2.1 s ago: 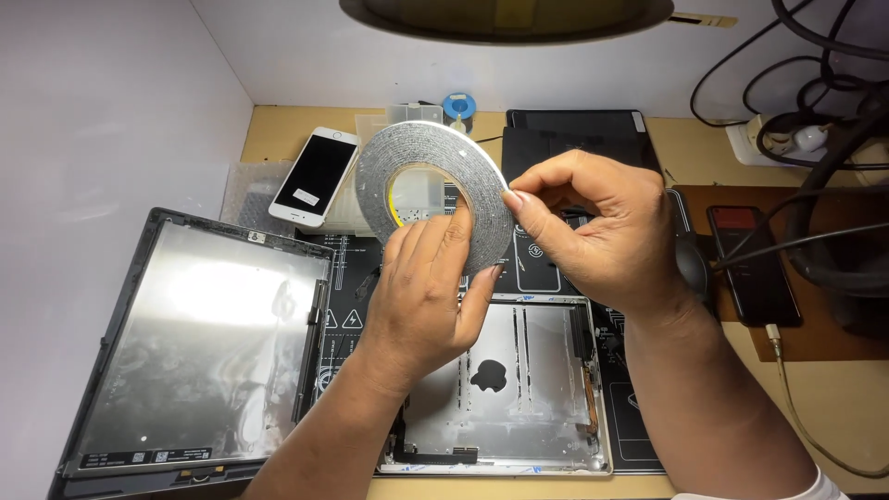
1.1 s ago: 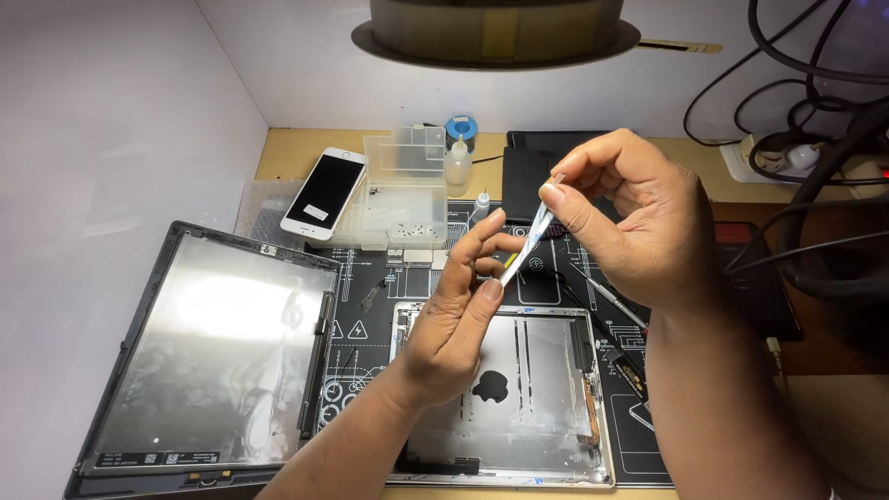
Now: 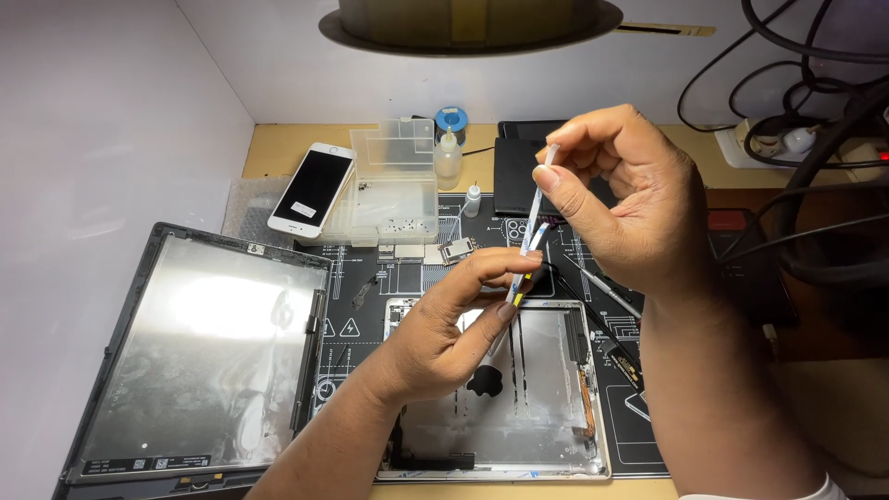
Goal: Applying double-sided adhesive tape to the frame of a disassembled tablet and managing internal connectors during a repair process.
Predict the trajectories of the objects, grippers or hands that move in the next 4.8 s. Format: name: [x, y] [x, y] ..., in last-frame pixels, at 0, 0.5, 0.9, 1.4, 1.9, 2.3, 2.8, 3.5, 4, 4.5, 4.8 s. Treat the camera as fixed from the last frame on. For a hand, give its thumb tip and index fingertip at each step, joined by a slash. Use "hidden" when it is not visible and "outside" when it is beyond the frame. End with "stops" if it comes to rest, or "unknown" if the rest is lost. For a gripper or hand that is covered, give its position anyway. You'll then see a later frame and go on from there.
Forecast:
roll of double-sided tape: [514, 292] [510, 269] [488, 262] [468, 243] [422, 219] [448, 226] [472, 238] [420, 216] [479, 260] [510, 284] [518, 306]
strip of adhesive tape: [539, 197] [518, 186] [489, 167] [427, 137] [352, 116] [389, 120] [434, 140] [340, 102] [537, 211] [545, 280] [551, 326]
black flex cable with USB plug: [625, 362] [625, 362] [625, 362] [625, 362] [618, 363] [612, 362] [631, 327] [600, 306] hidden hidden hidden
left hand: [507, 305]/[534, 266] [501, 302]/[526, 258] [474, 297]/[502, 236] [450, 278]/[455, 205] [396, 252]/[383, 171] [427, 260]/[414, 179] [455, 275]/[463, 204] [391, 251]/[377, 171] [488, 325]/[502, 227] [526, 338]/[535, 250] [520, 328]/[523, 249]
right hand: [544, 171]/[557, 149] [583, 152]/[599, 91] [637, 275]/[622, 264] [675, 365]/[667, 359] [632, 387]/[650, 391] [619, 390]/[634, 392] [632, 341]/[651, 345] [614, 300]/[625, 299] [525, 299]/[510, 279] [545, 316]/[555, 308] [561, 328]/[583, 335]

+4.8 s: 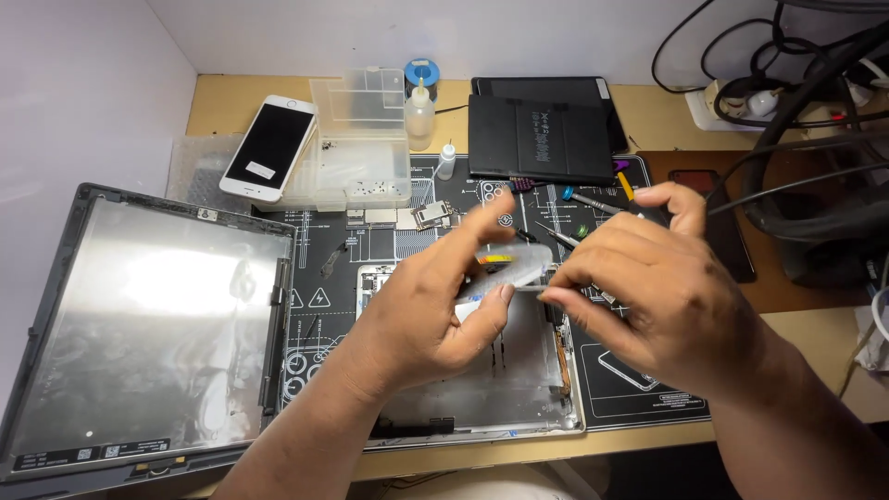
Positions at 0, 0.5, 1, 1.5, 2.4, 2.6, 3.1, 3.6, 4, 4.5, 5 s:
roll of double-sided tape: [500, 269] [502, 266] [584, 261] [524, 123] [533, 147] stops
strip of adhesive tape: [535, 289] [545, 307] hidden hidden [456, 352] [448, 336] [439, 370] [384, 392] [341, 399] [355, 405] [351, 399]
left hand: [503, 292]/[506, 209] [526, 305]/[535, 294] [579, 295]/[592, 289] [603, 160]/[583, 156] [473, 384]/[476, 373] [449, 362]/[461, 332] [447, 377]/[450, 408] [385, 398]/[406, 410] [332, 451]/[342, 367] [257, 487]/[261, 453] [303, 476]/[310, 458]
right hand: [546, 290]/[567, 297] [565, 313]/[565, 315] [692, 410]/[712, 414] [605, 353]/[582, 307] [573, 388]/[479, 305] [559, 374]/[455, 310] [529, 321]/[481, 295] [408, 371]/[401, 354] [367, 401]/[363, 394] [364, 392]/[377, 376] [353, 386]/[364, 372]

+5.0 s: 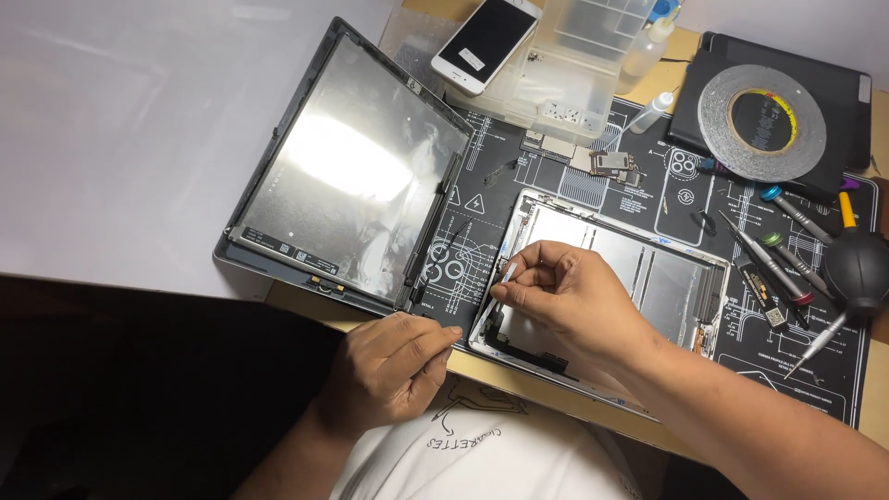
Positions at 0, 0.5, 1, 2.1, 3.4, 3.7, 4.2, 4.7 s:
left hand: [443, 344]/[458, 332] [447, 342]/[459, 335] [460, 346]/[474, 340] [466, 345]/[475, 343] [466, 346]/[474, 344] [473, 342]/[469, 349] [485, 326]/[488, 305] [482, 334]/[477, 336]
right hand: [494, 291]/[509, 282] [490, 289]/[506, 280] [489, 289]/[503, 281] [499, 273]/[501, 268] [544, 221]/[551, 213] [553, 241]/[560, 225] [527, 312]/[505, 279] [520, 283]/[503, 267]

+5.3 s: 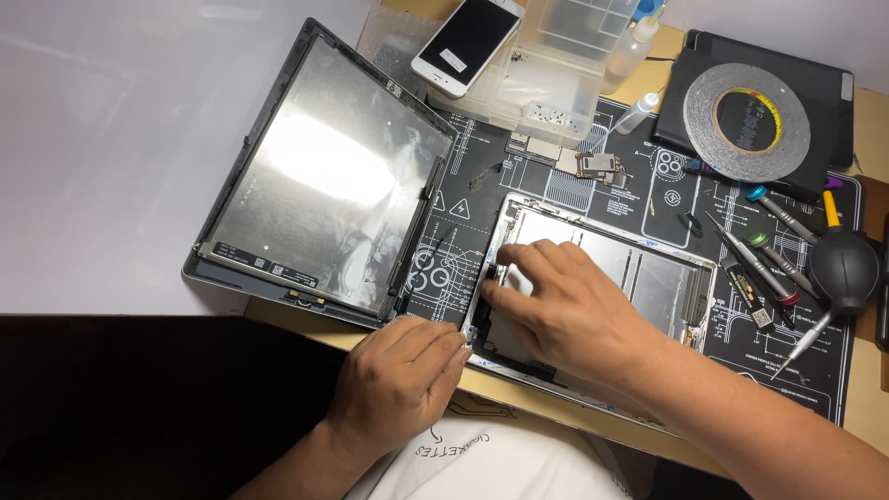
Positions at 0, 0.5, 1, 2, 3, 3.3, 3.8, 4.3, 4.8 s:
roll of double-sided tape: [746, 122] [746, 122] [746, 122] [746, 122] [766, 119] [630, 225] [639, 221] [619, 234] [603, 219]
strip of adhesive tape: hidden hidden hidden hidden hidden hidden hidden [713, 244] [690, 295]
left hand: [461, 344]/[461, 342] [424, 346]/[448, 335] [423, 348]/[452, 329] [460, 346]/[477, 325] [557, 301]/[582, 257] [637, 290]/[698, 231] [669, 326]/[681, 220] [623, 318]/[657, 233] [617, 299]/[663, 219]
right hand: [508, 303]/[487, 287] [504, 340]/[475, 325] [498, 346]/[470, 341] [676, 234]/[676, 187] [741, 201]/[737, 164] [661, 347]/[641, 325] [770, 242]/[759, 170] [718, 259]/[704, 216] [748, 308]/[762, 301]

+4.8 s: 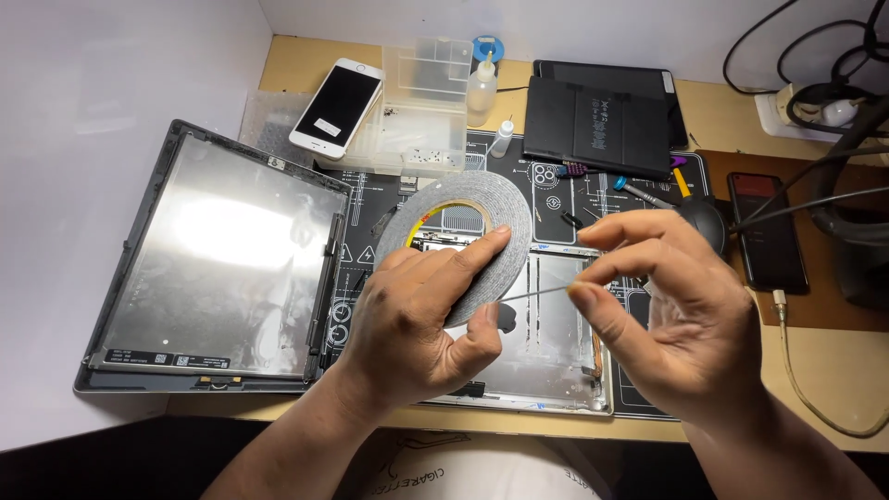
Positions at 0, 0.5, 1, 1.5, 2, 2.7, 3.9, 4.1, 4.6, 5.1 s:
roll of double-sided tape: [453, 246] [456, 244] [461, 235] [625, 174] [627, 107] [612, 121] stops
strip of adhesive tape: [535, 293] [546, 273] [558, 251] [631, 265] [684, 276] [661, 249] [611, 208] [608, 279] [622, 353] [622, 364]
left hand: [485, 310]/[501, 234] [504, 312]/[516, 238] [516, 301]/[523, 232] [680, 241]/[688, 191] [652, 155]/[677, 115] [639, 222]/[649, 180] [617, 243]/[609, 191] [605, 300]/[616, 245] [613, 375]/[636, 292] [612, 385]/[639, 304]
right hand: [578, 293]/[588, 284] [521, 314]/[517, 280] [543, 305]/[538, 312] [730, 303]/[741, 267] [740, 287]/[689, 250] [746, 258]/[672, 229] [651, 252]/[648, 220] [656, 275]/[652, 239] [662, 327]/[660, 290] [675, 326]/[675, 293]

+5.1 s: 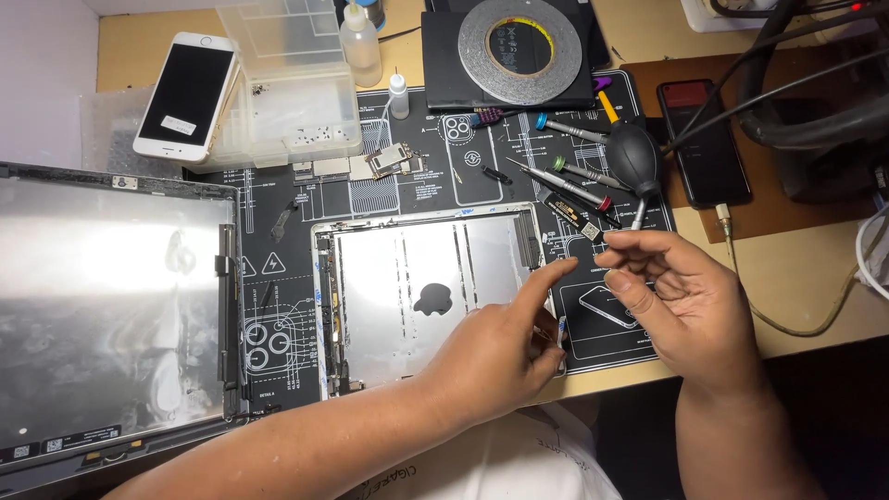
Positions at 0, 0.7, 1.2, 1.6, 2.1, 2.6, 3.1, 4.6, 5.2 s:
left hand: [556, 355]/[572, 262] [553, 354]/[580, 271] [553, 355]/[577, 269] [555, 355]/[583, 275] [549, 364]/[599, 291] [555, 366]/[568, 329] [554, 331]/[572, 316] [546, 323]/[570, 302] [548, 321]/[569, 299]
right hand: [613, 279]/[609, 242] [626, 298]/[622, 257] [623, 316]/[619, 275] [583, 389]/[578, 374] [568, 385]/[571, 391] [565, 393]/[564, 379] stops

